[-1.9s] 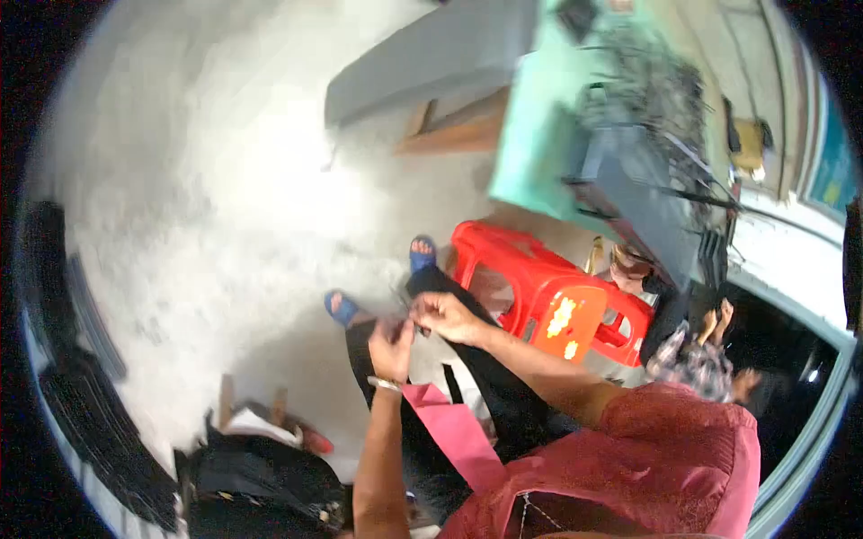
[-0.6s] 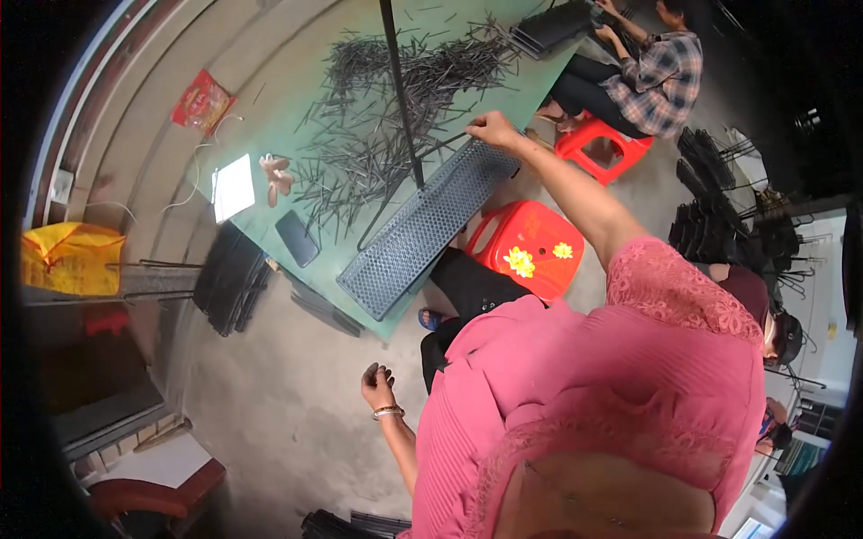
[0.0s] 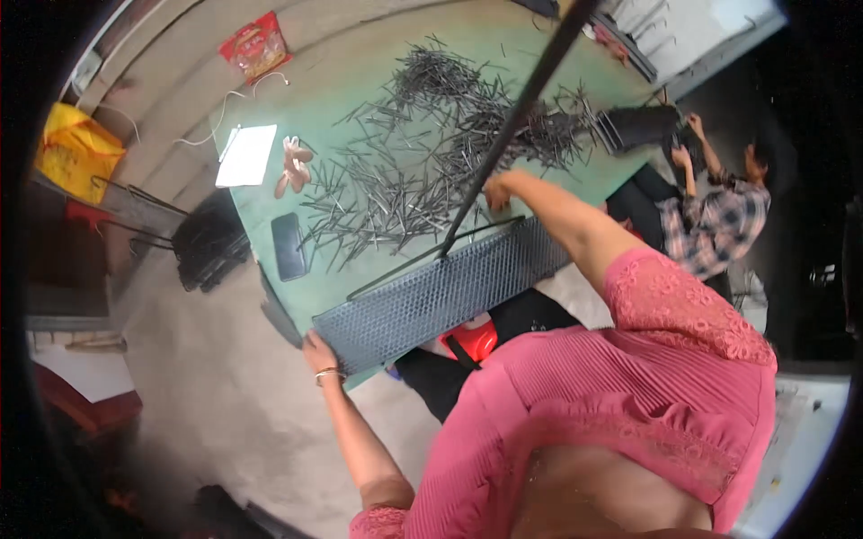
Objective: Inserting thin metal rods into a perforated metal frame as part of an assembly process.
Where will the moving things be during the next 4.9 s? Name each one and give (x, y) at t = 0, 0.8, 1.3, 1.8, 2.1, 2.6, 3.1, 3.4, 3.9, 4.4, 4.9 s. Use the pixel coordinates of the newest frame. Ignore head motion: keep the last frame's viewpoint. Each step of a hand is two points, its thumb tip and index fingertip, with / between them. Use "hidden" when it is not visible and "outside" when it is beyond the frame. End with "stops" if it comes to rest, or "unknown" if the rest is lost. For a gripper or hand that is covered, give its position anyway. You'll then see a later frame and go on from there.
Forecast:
black perforated metal frame with hook rod: (442, 296) (448, 282) (439, 296) (427, 299) (429, 299) (430, 299) (429, 296) (427, 301) (445, 292) (455, 284) (459, 286)
pile of thin black rods: (438, 148) (438, 148) (435, 140) (420, 148) (418, 151) (419, 150) (434, 135) (443, 126) (465, 124) (464, 136) (467, 133)
left hand: (310, 330)/(312, 336) (280, 350)/(278, 357) (308, 341)/(314, 351) (311, 342)/(319, 352) (312, 344)/(321, 353) (312, 345)/(323, 355) (311, 343)/(322, 353) (314, 345)/(324, 355) (307, 341)/(312, 346) (300, 342)/(301, 350) (294, 347)/(290, 354)
right hand: (494, 216)/(495, 213) (462, 210)/(450, 204) (330, 251)/(307, 239) (332, 261)/(305, 244) (329, 266)/(300, 245) (373, 258)/(354, 250) (346, 230)/(324, 226) (335, 189)/(324, 178) (367, 203)/(352, 193) (443, 251)/(422, 245) (424, 183)/(418, 171)

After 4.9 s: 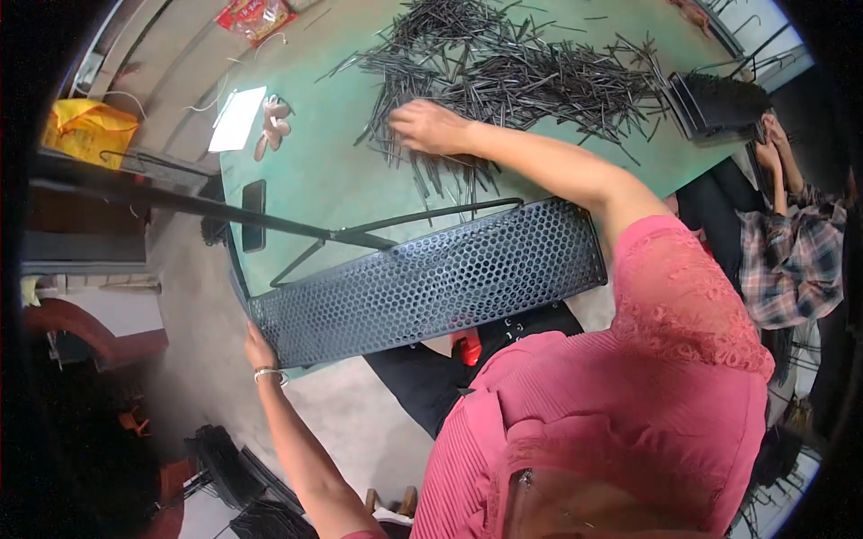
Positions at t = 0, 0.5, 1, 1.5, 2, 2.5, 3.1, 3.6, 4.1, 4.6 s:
black perforated metal frame with hook rod: (426, 290) (426, 297) (417, 310) (426, 299) (425, 288) (425, 279) (424, 280) (446, 239) (458, 224) (493, 216)
left hand: (249, 321)/(254, 325) (246, 327)/(248, 330) (250, 327)/(252, 331) (247, 324)/(252, 327) (246, 322)/(250, 324) (247, 322)/(252, 323) (246, 322)/(253, 321) (263, 292)/(273, 293) (274, 297)/(291, 298) (247, 310)/(249, 314)
right hand: (405, 144)/(394, 128) (435, 222)/(411, 214) (357, 139)/(360, 127) (384, 143)/(384, 129) (504, 150)/(509, 137) (459, 99)/(466, 77) (482, 128)/(485, 120) (619, 174)/(594, 178) (629, 157)/(607, 154) (655, 194)/(641, 186)

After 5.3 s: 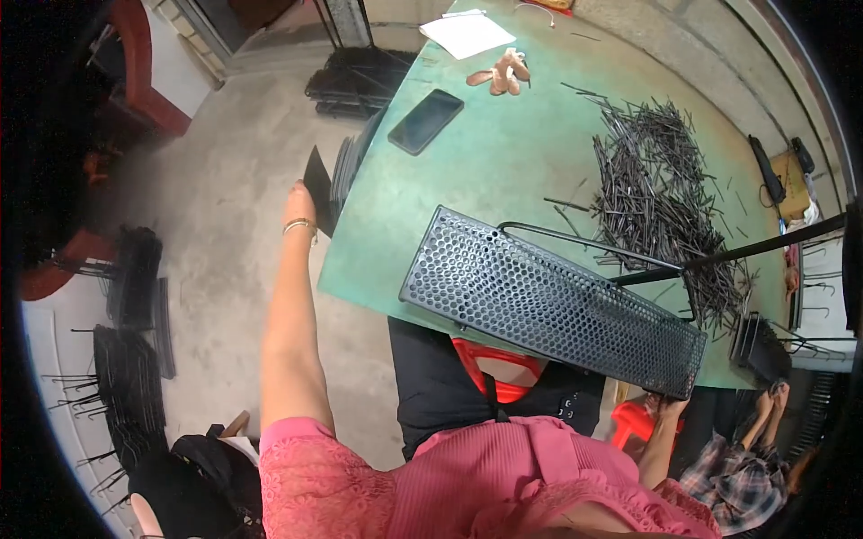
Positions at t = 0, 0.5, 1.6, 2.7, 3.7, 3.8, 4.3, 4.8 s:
gray perforated sheet: (318, 189) (306, 235) (329, 395) (387, 398) (565, 325) (597, 336) (623, 384) (609, 386)
left hand: (303, 188)/(303, 181) (280, 250)/(272, 242) (281, 405)/(269, 400) (435, 455)/(401, 429) (348, 389)/(368, 375) (342, 387)/(359, 370) (378, 340)/(403, 330) (446, 273)/(440, 268)
right hand: (690, 378)/(684, 367) (692, 377)/(685, 366) (511, 397)/(518, 367) (384, 427)/(385, 392) (616, 412)/(620, 372) (635, 421)/(636, 377) (700, 410)/(691, 387) (686, 413)/(679, 393)

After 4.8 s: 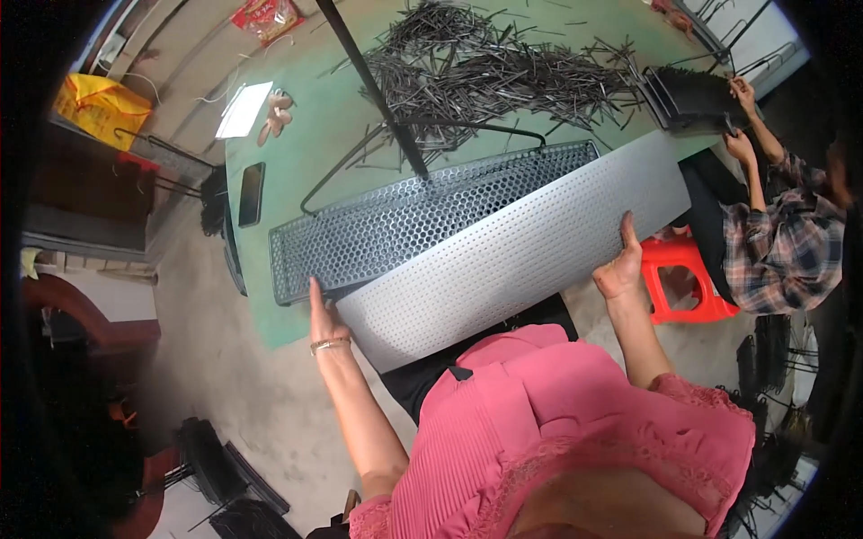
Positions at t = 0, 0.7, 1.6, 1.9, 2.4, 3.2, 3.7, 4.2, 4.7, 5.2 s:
black perforated metal frame with hook rod: (429, 216) (367, 270) (373, 267) (358, 275) (362, 273) (363, 278) stops
gray perforated sheet: (519, 253) (546, 211) (641, 264) (624, 259) (600, 266) (593, 270) (585, 274) (555, 270) (531, 257) (532, 263)
left hand: (310, 279)/(326, 277) (252, 333)/(266, 329) (248, 311)/(253, 310) (243, 309)/(254, 303) (251, 308)/(262, 300) (246, 305)/(259, 300) (248, 306)/(261, 303) (250, 306)/(264, 305) (255, 303)/(266, 300) (264, 311)/(286, 302)
right hand: (629, 214)/(606, 203) (687, 194)/(666, 175) (745, 338)/(738, 319) (720, 332)/(714, 316) (693, 309)/(684, 296) (689, 305)/(680, 294) (667, 282)/(654, 271) (646, 268)/(632, 256) (583, 250)/(560, 240) (590, 264)/(570, 250)

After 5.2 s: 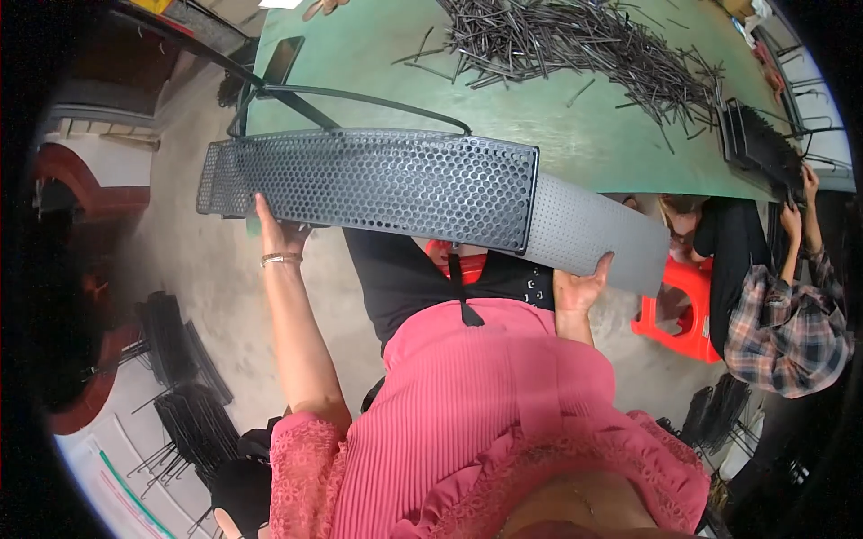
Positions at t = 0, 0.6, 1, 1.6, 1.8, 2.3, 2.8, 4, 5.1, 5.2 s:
gray perforated sheet: (556, 226) (559, 226) (557, 227) (554, 220) (554, 220) (555, 217) (560, 224) (567, 218) (435, 193) (421, 183)
left hand: (254, 194)/(281, 189) (261, 194)/(289, 188) (260, 193)/(295, 185) (274, 206)/(298, 197) (274, 205)/(299, 196) (272, 215)/(303, 202) (337, 230)/(309, 214) (310, 232)/(307, 217) (202, 217)/(210, 213) (193, 204)/(208, 192)
right hand: (614, 252)/(598, 229) (607, 248)/(592, 229) (604, 251)/(589, 234) (605, 241)/(589, 225) (607, 241)/(592, 225) (609, 236)/(593, 221) (605, 242)/(592, 228) (603, 238)/(586, 223) (552, 223)/(541, 215) (545, 220)/(528, 213)

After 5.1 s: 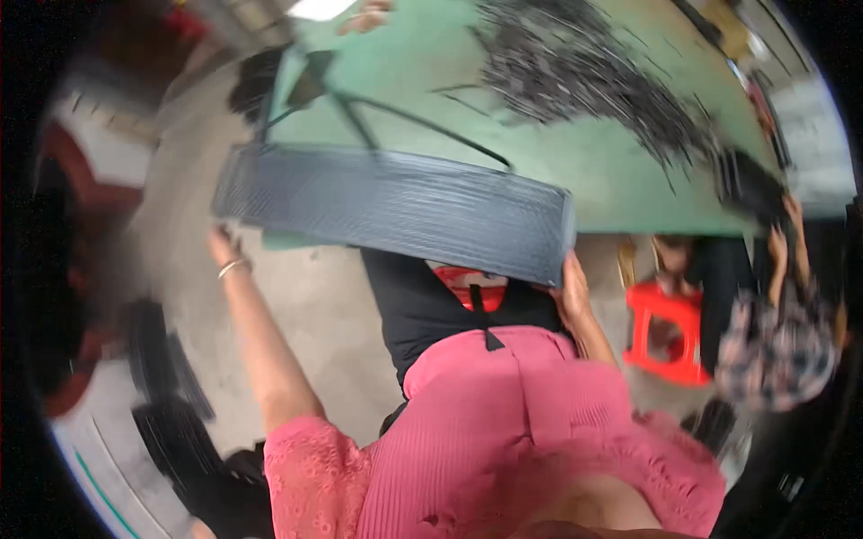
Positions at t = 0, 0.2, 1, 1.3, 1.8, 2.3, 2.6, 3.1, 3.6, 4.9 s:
black perforated metal frame with hook rod: (394, 205) (416, 203) (423, 205) (426, 202) (485, 184) (515, 181) (520, 189) (520, 197) (527, 215) (522, 225)
gray perforated sheet: (465, 222) (456, 212) (423, 205) (426, 202) (485, 184) (515, 181) (520, 189) (520, 197) (527, 215) (522, 225)
handful of thin black rods: hidden hidden hidden hidden hidden hidden hidden hidden (503, 60) (465, 38)
left hand: (219, 216)/(227, 214) (213, 200)/(228, 191) (217, 208)/(230, 203) (217, 213)/(227, 213) (269, 245)/(273, 242) (313, 244)/(309, 244) (351, 239)/(345, 240) (331, 219)/(323, 217) (505, 68)/(470, 72) (479, 58)/(469, 44)
right hand: (573, 259)/(561, 250) (569, 255)/(551, 248) (550, 254)/(532, 246) (566, 242)/(548, 244) (648, 201)/(639, 211) (655, 186)/(647, 179) (685, 203)/(678, 194) (695, 210)/(689, 200) (689, 222)/(681, 218) (688, 222)/(684, 220)

